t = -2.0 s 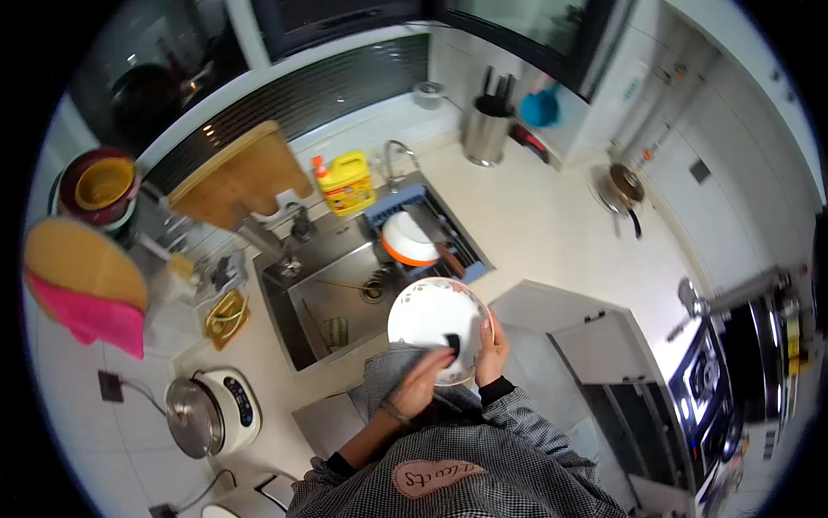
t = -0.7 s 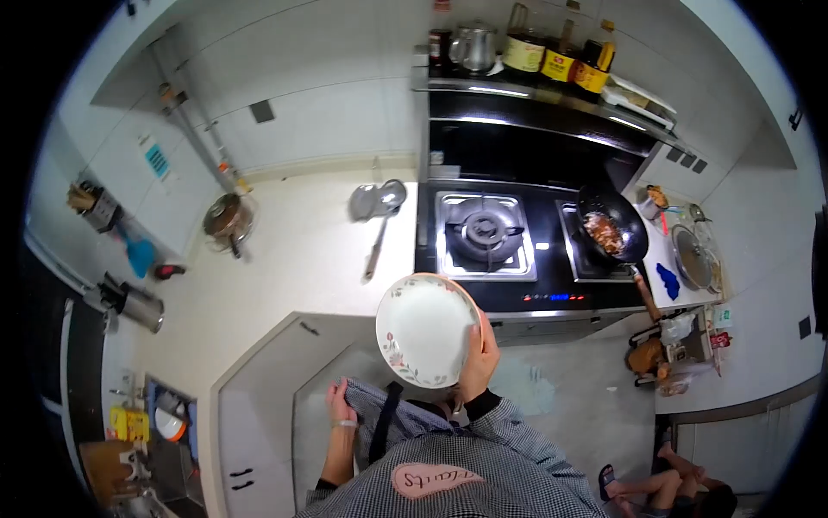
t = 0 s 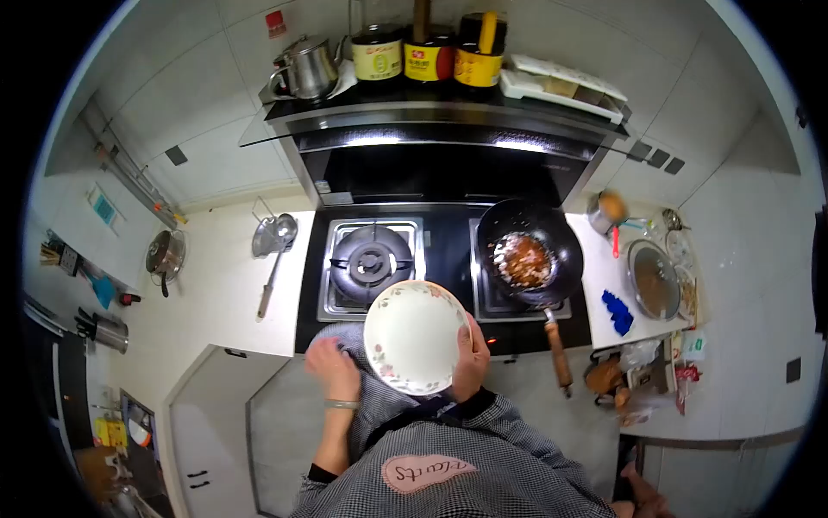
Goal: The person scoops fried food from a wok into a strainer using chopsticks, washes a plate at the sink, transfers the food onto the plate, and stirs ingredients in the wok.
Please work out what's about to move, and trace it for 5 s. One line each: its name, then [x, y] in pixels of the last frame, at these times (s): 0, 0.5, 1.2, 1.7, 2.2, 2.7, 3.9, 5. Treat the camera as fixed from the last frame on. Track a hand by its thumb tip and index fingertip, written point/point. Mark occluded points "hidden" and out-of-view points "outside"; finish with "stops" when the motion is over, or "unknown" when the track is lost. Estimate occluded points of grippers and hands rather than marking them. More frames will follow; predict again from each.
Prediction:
white floral plate: [418, 337] [441, 341] [439, 360] [463, 383] [481, 375] [503, 343] [547, 281] [375, 258]
mesh strainer with red handle: [613, 210] [613, 210] [613, 210] [621, 205] [624, 208] [629, 208] [575, 253] [588, 235]
left hand: [343, 354]/[336, 340] [422, 369]/[415, 358] [425, 393]/[408, 385] [454, 421]/[435, 415] [472, 411]/[454, 406] [488, 377]/[472, 371] [521, 302]/[522, 295] [356, 282]/[366, 283]
right hand: [465, 329]/[462, 314] [524, 325]/[511, 310] [623, 247]/[617, 251] [629, 232]/[623, 233] [634, 243]/[631, 247] [647, 254]/[639, 254] [631, 303]/[631, 290] [618, 297]/[607, 297]

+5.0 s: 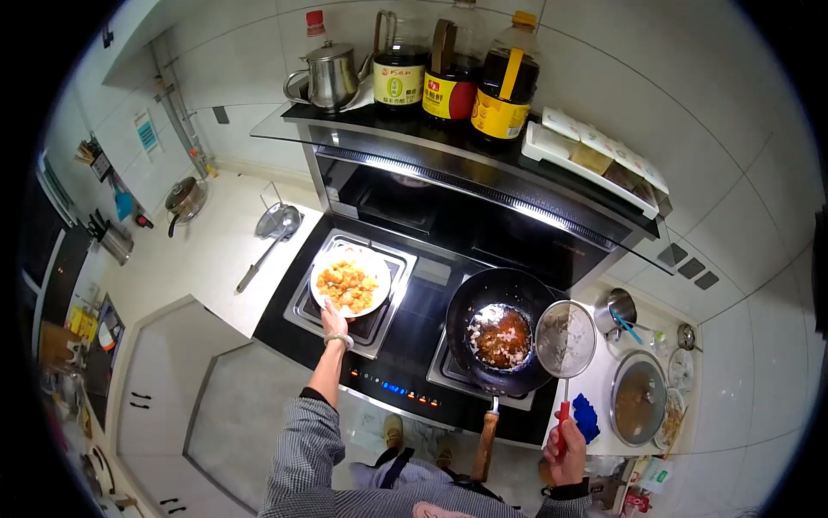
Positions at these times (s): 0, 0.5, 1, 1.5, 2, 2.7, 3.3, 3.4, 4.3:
mesh strainer with red handle: [565, 339] [571, 338] [649, 316] [628, 307] [628, 308] [621, 305] [611, 318] [603, 325] [603, 345]
small steel oil pot: [616, 312] [616, 312] [616, 312] [616, 312] [616, 312] [617, 312] [604, 324] [595, 330] [579, 346]
left hand: [324, 297]/[336, 301] [327, 294]/[331, 303] [359, 388]/[366, 388] [401, 479]/[405, 476] [399, 466]/[406, 464] [404, 482]/[403, 481] [406, 488]/[407, 488] [409, 486]/[410, 486] [435, 436]/[440, 436]
right hand: [568, 420]/[558, 414] [571, 420]/[559, 415] [645, 368]/[637, 368] [641, 342]/[642, 341] [642, 348]/[650, 341] [616, 333]/[609, 336] [602, 347]/[593, 353] [594, 355]/[585, 360] [629, 358]/[628, 358]

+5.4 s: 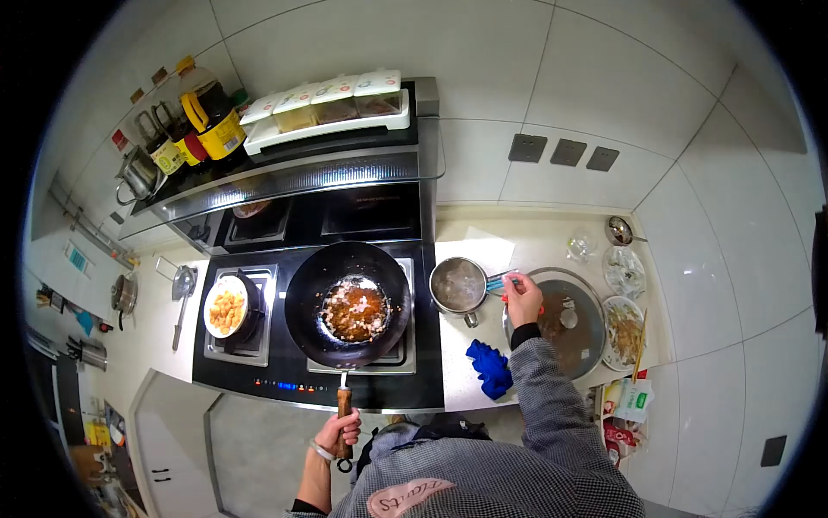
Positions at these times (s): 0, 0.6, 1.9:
mesh strainer with red handle: [458, 284] [461, 285] [484, 286]
black wok with wooden handle: [348, 304] [358, 309] [384, 304]
left hand: [356, 416]/[353, 418] [373, 441]/[365, 434] [399, 462]/[402, 461]
right hand: [506, 279]/[509, 278] [512, 303]/[526, 294] [399, 447]/[391, 452]

